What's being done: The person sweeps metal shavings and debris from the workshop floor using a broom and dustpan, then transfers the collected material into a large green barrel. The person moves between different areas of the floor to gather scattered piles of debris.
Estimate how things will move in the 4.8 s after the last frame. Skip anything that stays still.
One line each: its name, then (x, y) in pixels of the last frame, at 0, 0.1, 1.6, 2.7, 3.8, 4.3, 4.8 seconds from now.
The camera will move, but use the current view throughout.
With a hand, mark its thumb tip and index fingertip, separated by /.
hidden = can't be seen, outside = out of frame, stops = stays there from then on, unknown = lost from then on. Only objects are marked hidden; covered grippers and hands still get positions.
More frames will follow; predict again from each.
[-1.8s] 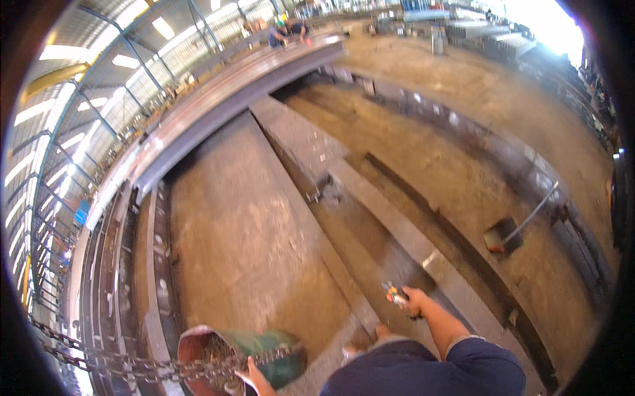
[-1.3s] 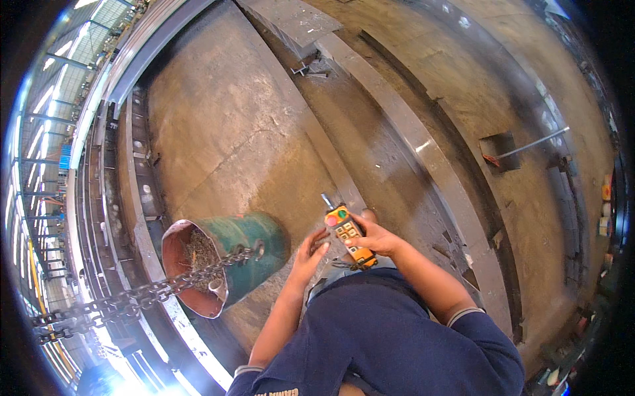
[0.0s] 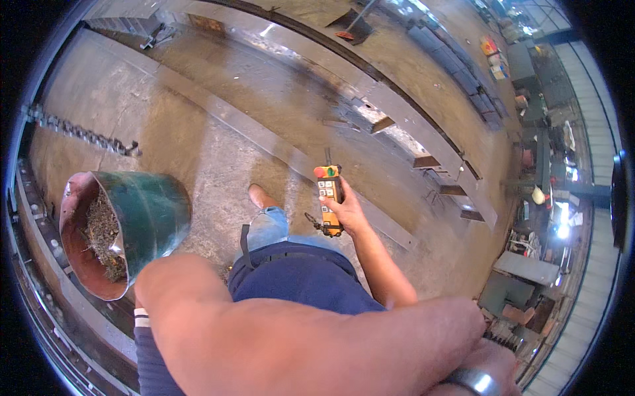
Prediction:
orange crane remote control: (329, 199) (347, 217) (366, 275) (373, 268) (380, 195) (391, 96) (348, 45)
left hand: (423, 380)/(441, 375) (440, 392)/(453, 389) unknown
right hand: (321, 199)/(334, 177) (337, 217)/(349, 195) (354, 279)/(365, 265) (364, 273)/(370, 261) (373, 205)/(382, 193) (388, 106)/(387, 94) (341, 49)/(348, 45)

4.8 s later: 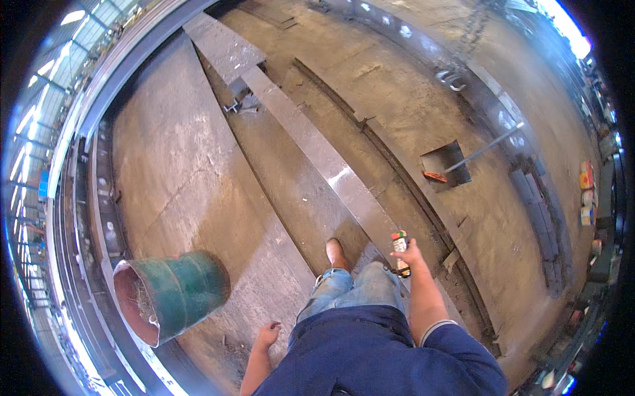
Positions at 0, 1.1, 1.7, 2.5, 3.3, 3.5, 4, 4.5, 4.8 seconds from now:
orange crane remote control: (401, 252) (367, 212) (371, 213) (371, 213) (371, 213) (371, 213) hidden hidden hidden
orange-headed broom with metal handle: (474, 155) (474, 155) (480, 160) (479, 180) (468, 102) (435, 79) (230, 190) (233, 346) (252, 369)
long-handled dark metal dustpan: (444, 165) (444, 165) (445, 167) (452, 173) (443, 139) (410, 127) (270, 212) (276, 330) (281, 352)
left hand: (279, 326)/(278, 322) (313, 284)/(311, 284) (297, 283)/(293, 284) (330, 282)/(326, 280) (327, 310)/(324, 309) (327, 316)/(326, 315) (357, 367)/(358, 365) (425, 352)/(428, 347) (413, 340)/(418, 332)
right hand: (392, 254)/(407, 241) (366, 215)/(373, 206) (511, 140)/(512, 141) (506, 168)/(507, 164) (518, 109)/(518, 103) (516, 73)/(513, 64) (295, 79)/(282, 70) (199, 315)/(194, 310) (232, 351)/(228, 347)

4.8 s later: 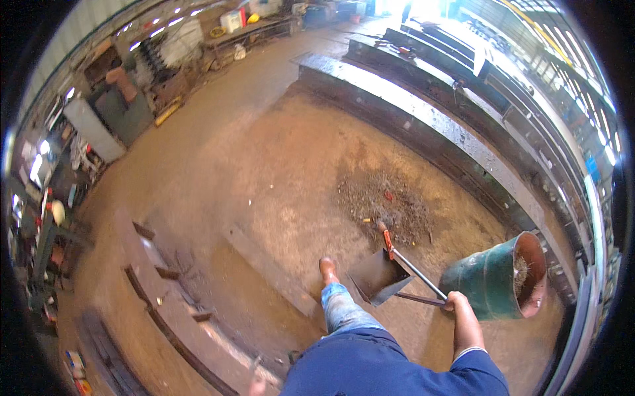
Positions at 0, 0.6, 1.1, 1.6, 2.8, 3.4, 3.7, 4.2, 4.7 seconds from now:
orange-headed broom with metal handle: (417, 271) (373, 223) (321, 201) (343, 218) (382, 253) (335, 198) (325, 166) (321, 137) (314, 161)
long-handled dark metal dustpan: (380, 276) (338, 217) (307, 183) (333, 196) (375, 233) (338, 181) (326, 153) (332, 141) (335, 150)
left hand: (268, 374)/(264, 375) (233, 267)/(234, 266) (186, 236)/(187, 238) (220, 157)/(221, 158) (274, 188)/(273, 187) (293, 172)/(295, 173) (240, 141)/(239, 143) (253, 134)/(252, 137) (308, 123)/(314, 124)
right hand: (446, 310)/(449, 307) (379, 256)/(382, 257) (319, 211)/(320, 213) (337, 231)/(338, 235) (383, 268)/(383, 272) (330, 202)/(329, 211) (321, 162)/(319, 170) (317, 126)/(311, 133) (301, 145)/(299, 150)

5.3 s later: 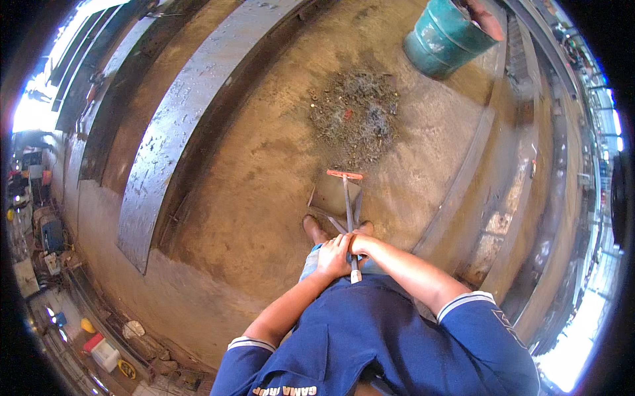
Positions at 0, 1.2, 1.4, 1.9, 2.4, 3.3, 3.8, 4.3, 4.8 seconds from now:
orange-headed broom with metal handle: (349, 218) (402, 212) (421, 194) (466, 176) (485, 161) (418, 49) (404, 23) (393, 46) (386, 53)
long-handled dark metal dustpan: (334, 196) (336, 195) (348, 186) (383, 151) (387, 95) (368, 69) (358, 64) (347, 62) (342, 70)
left hand: (360, 258)/(353, 235) (349, 238)/(348, 237) (346, 227)/(348, 225) (355, 174)/(359, 173) (364, 82)/(367, 83) (370, 90)/(371, 92) (371, 77)/(372, 88) (372, 70)/(373, 82) (376, 73)/(376, 80)
right hand: (348, 256)/(347, 253) (409, 231)/(411, 231) (425, 212)/(426, 212) (475, 198)/(475, 195) (489, 176)/(489, 178) (428, 48)/(427, 48) (411, 17)/(412, 18) (393, 45)/(395, 45) (390, 52)/(390, 53)

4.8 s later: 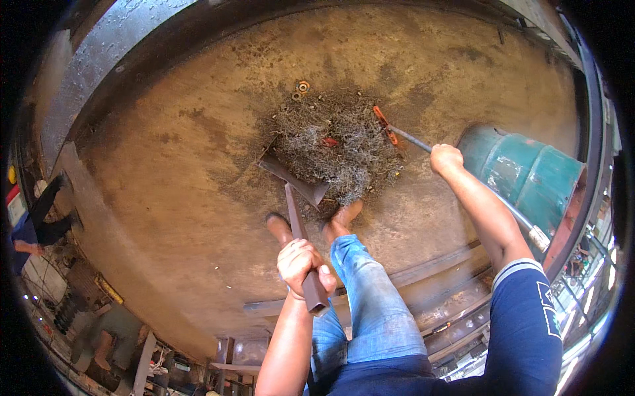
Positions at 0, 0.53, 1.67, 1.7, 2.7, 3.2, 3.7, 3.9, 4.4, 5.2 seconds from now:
orange-headed broom with metal handle: (434, 150) (434, 177) (432, 114) (432, 115) (402, 130) (397, 127) (386, 132) (382, 133) (377, 154) (369, 173)
long-handled dark metal dustpan: (295, 178) (277, 198) (313, 161) (315, 162) (312, 158) (319, 159) (281, 186) (275, 195) (258, 211) (271, 195)
tangled clump of metal shavings: (332, 144) (329, 145) (317, 159) (317, 159) (304, 167) (314, 156) (337, 142) (339, 133) (338, 135) (325, 147)
left hand: (328, 263)/(314, 269) (324, 269)/(312, 270) (263, 304)/(270, 299) (266, 303)/(273, 298) (273, 295)/(287, 295) (287, 240)/(290, 241) (234, 270)/(239, 270) (228, 275)/(233, 274) (225, 265)/(231, 264) (216, 247)/(226, 250)
right hand: (439, 158)/(439, 156) (444, 183)/(448, 183) (457, 115)/(464, 111) (455, 116)/(462, 112) (422, 133)/(424, 129) (398, 131)/(403, 129) (394, 139)/(405, 136) (394, 143)/(406, 138) (391, 166)/(406, 161) (378, 184)/(392, 178)

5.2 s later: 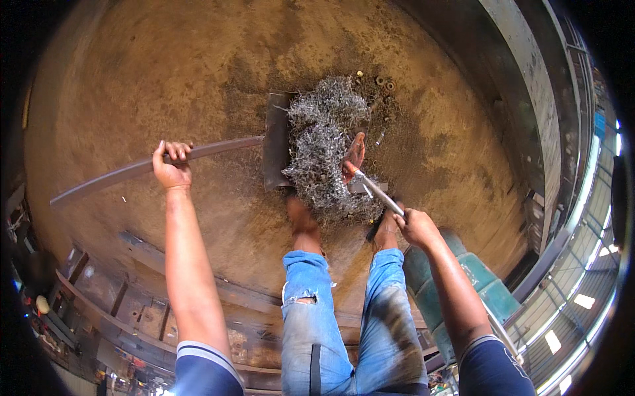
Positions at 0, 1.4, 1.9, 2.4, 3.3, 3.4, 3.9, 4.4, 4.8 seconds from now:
orange-headed broom with metal handle: (389, 202) (412, 243) (452, 324) (491, 393) (460, 389) (451, 380) (442, 379) (446, 381) (433, 395)
long-handled dark metal dustpan: (280, 141) (465, 200) (570, 347) hidden outside (520, 390) (518, 371) (525, 360) (524, 362)
tangled clump of metal shavings: (325, 147) (481, 201) (551, 332) hidden outside (507, 384) (498, 376) (505, 374) (505, 373)
left hand: (161, 144)/(169, 158) (475, 234)/(462, 259) unknown
right hand: (394, 218)/(404, 222) (413, 255)/(411, 258) (447, 339)/(440, 339) outside (455, 394)/(449, 394) (446, 385)/(440, 385) (435, 387)/(429, 386) (432, 394)/(430, 395) outside

